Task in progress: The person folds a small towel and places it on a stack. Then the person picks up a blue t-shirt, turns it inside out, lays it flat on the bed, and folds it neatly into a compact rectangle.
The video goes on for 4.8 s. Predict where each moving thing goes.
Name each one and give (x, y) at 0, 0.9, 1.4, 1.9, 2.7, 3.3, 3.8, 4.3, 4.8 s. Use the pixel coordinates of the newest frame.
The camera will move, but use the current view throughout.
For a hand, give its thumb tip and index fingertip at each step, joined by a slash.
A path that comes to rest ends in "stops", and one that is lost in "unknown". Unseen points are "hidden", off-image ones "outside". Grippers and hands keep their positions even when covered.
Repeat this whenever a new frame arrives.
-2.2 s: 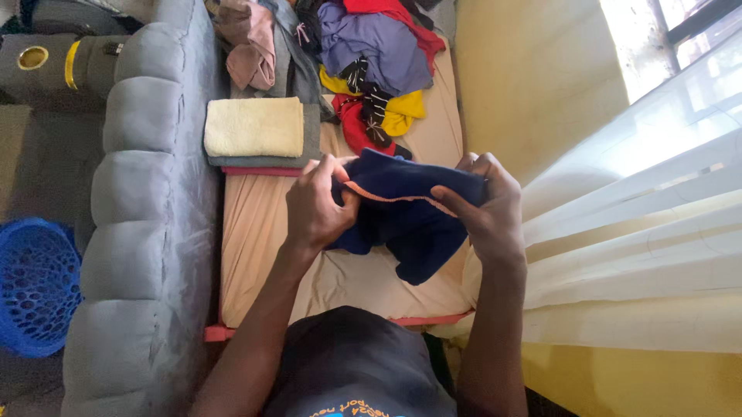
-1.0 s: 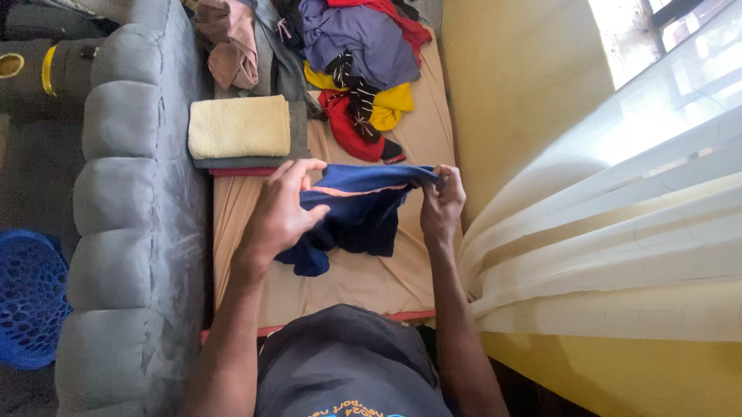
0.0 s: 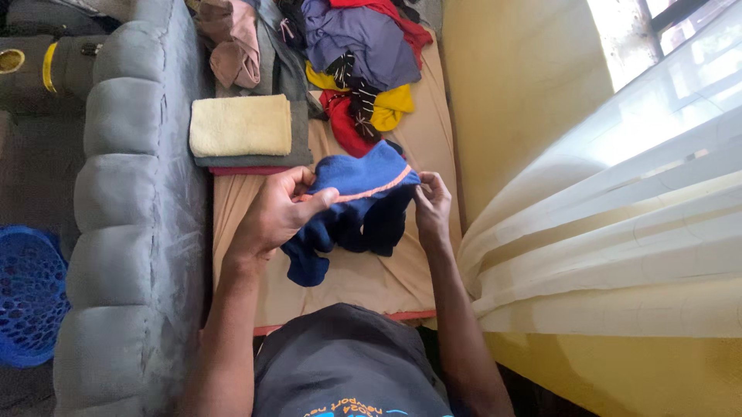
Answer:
navy blue long-sleeve shirt: (354, 212) (357, 217) (339, 242) (348, 216) (365, 218) (414, 115) (360, 212) (374, 214) (376, 217)
left hand: (335, 195)/(331, 190) (331, 180)/(319, 189) (339, 221)/(338, 209) (343, 184)/(335, 174) (299, 204)/(295, 196) (330, 129)/(325, 113) (341, 285)/(341, 276) (343, 268)/(343, 270) (336, 204)/(332, 198)
right hand: (413, 183)/(414, 177) (412, 199)/(417, 185) (407, 193)/(405, 190) (384, 205)/(375, 198) (473, 190)/(471, 183) (533, 121)/(529, 116) (445, 268)/(446, 263) (425, 252)/(428, 257) (409, 203)/(416, 200)

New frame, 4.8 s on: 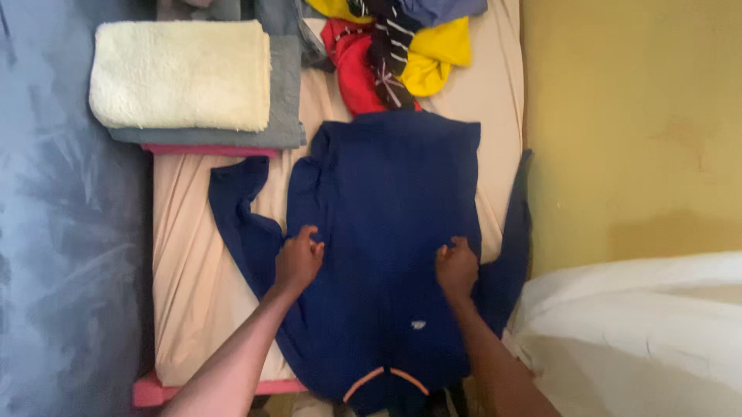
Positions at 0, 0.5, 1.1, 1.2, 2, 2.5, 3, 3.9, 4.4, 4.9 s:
navy blue long-sleeve shirt: (385, 247) (391, 243) (398, 231) (401, 227) (399, 216) (404, 196) (404, 198) (386, 217) (381, 221) (372, 227)
left hand: (321, 244)/(315, 231) (310, 154)/(324, 180) (318, 119)/(326, 125) (302, 113)/(309, 119) (342, 117)/(334, 103) (338, 95)/(328, 83) (350, 158)/(338, 134) (277, 247)/(260, 248) (231, 267)/(229, 273) (322, 291)/(309, 274)
right hand: (444, 248)/(455, 241) (468, 162)/(490, 161) (509, 127)/(509, 125) (520, 128)/(522, 126) (475, 129)/(483, 115) (497, 109)/(500, 107) (466, 149)/(486, 134) (351, 273)/(357, 247) (295, 310)/(296, 290) (259, 245)/(268, 238)

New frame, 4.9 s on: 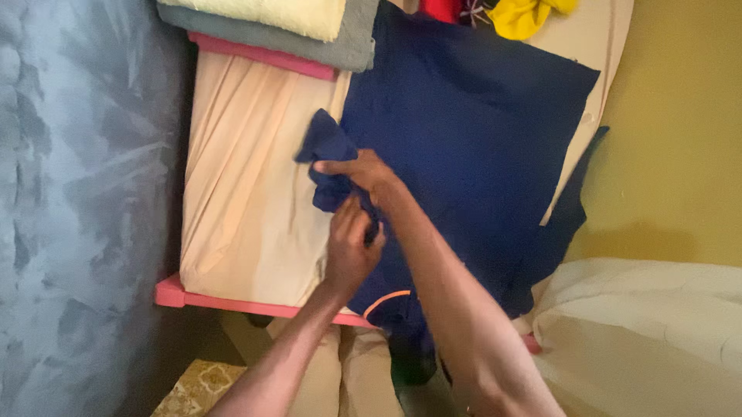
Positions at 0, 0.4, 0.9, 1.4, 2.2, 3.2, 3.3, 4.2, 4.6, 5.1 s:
navy blue long-sleeve shirt: (446, 180) (451, 183) (460, 175) (460, 173) (457, 173) (458, 190) (461, 187) (464, 163) (482, 150) (463, 174)
left hand: (378, 234)/(369, 212) (389, 255)/(385, 247) (349, 194)/(359, 167) (359, 178)/(352, 171) (364, 172)/(357, 165) (361, 191)/(361, 166) (373, 187)/(371, 161) (498, 79)/(498, 75) (496, 52)/(501, 27) (383, 172)/(364, 160)
right hand: (321, 169)/(328, 166) (479, 158)/(470, 152) (366, 260)/(373, 275) (400, 263)/(401, 263) (414, 210)/(422, 228) (390, 281)/(392, 290) (409, 264)/(412, 273) (531, 100)/(534, 99) (565, 60)/(574, 53) (443, 199)/(444, 212)

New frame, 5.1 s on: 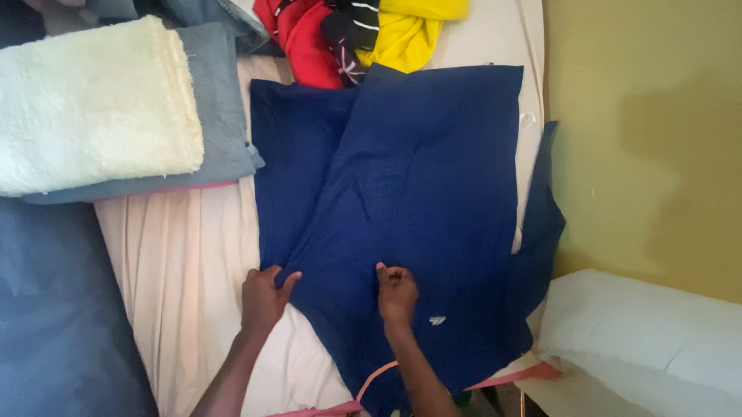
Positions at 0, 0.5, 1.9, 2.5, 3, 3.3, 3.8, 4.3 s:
navy blue long-sleeve shirt: (388, 222) (382, 218) (379, 212) (379, 212) (379, 212) (379, 210) (395, 251) (365, 216)
left hand: (300, 270)/(278, 264) (280, 274)/(263, 270) (329, 285)/(298, 206) (328, 285)/(297, 206) (335, 269)/(318, 227) (391, 322)/(394, 287) (397, 340)/(394, 310) (376, 278)/(355, 263)
right hand: (377, 261)/(385, 271) (380, 249)/(382, 256) (350, 163)/(350, 127) (377, 81)/(412, 48) (522, 263)/(540, 270) (521, 249)/(511, 247) (555, 303)/(554, 299) (401, 328)/(430, 305)

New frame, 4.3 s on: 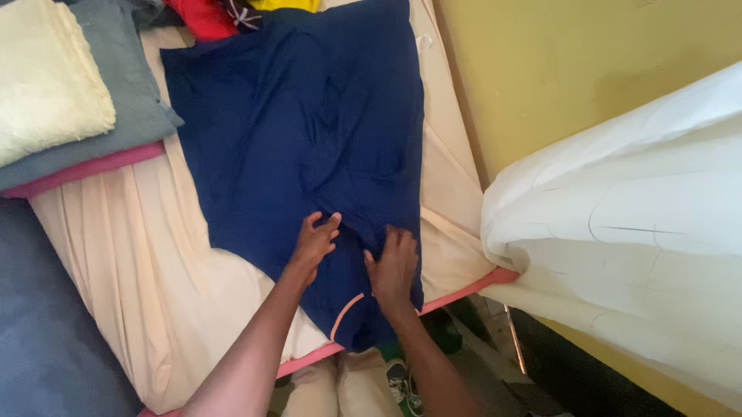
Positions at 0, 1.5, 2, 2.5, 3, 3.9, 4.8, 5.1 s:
navy blue long-sleeve shirt: (319, 164) (325, 176) (326, 161) (323, 146) (324, 154) (324, 151) (329, 151) (325, 139)
left hand: (337, 215)/(321, 214) (341, 189)/(326, 176) (296, 180)/(300, 187) (313, 167)/(310, 156) (332, 103)/(321, 107) (349, 185)/(337, 177) (399, 171)/(397, 148) (418, 175)/(419, 158)
right hand: (368, 255)/(389, 228) (346, 141)/(352, 144) (385, 169)/(387, 150) (445, 161)/(447, 154) (394, 181)/(409, 151) (407, 261)/(412, 230) (440, 220)/(440, 205) (432, 170)/(437, 165)

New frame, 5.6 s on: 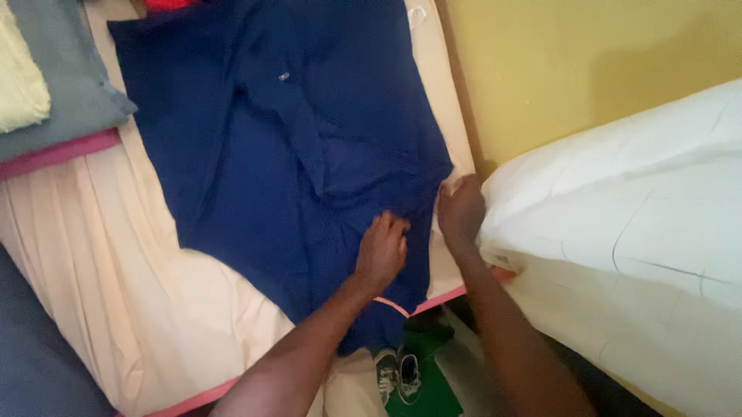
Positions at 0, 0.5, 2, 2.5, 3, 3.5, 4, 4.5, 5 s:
navy blue long-sleeve shirt: (311, 153) (303, 144) (308, 179) (302, 176) (287, 167) (299, 166) (303, 160) (310, 167) (311, 168)
left hand: (401, 241)/(404, 226) (412, 268)/(409, 284) (266, 124)/(237, 124) (256, 136)/(244, 136) (240, 67)/(251, 63) (217, 83)/(221, 95) (273, 86)/(253, 66) (229, 79)/(214, 75) (308, 156)/(288, 115)
right hand: (443, 183)/(455, 188) (413, 241)/(428, 251) (294, 124)/(299, 112) (280, 144)/(269, 136) (297, 75)/(276, 54) (287, 77)/(278, 39) (332, 115)/(335, 100) (340, 111)/(345, 109) (313, 160)/(324, 133)

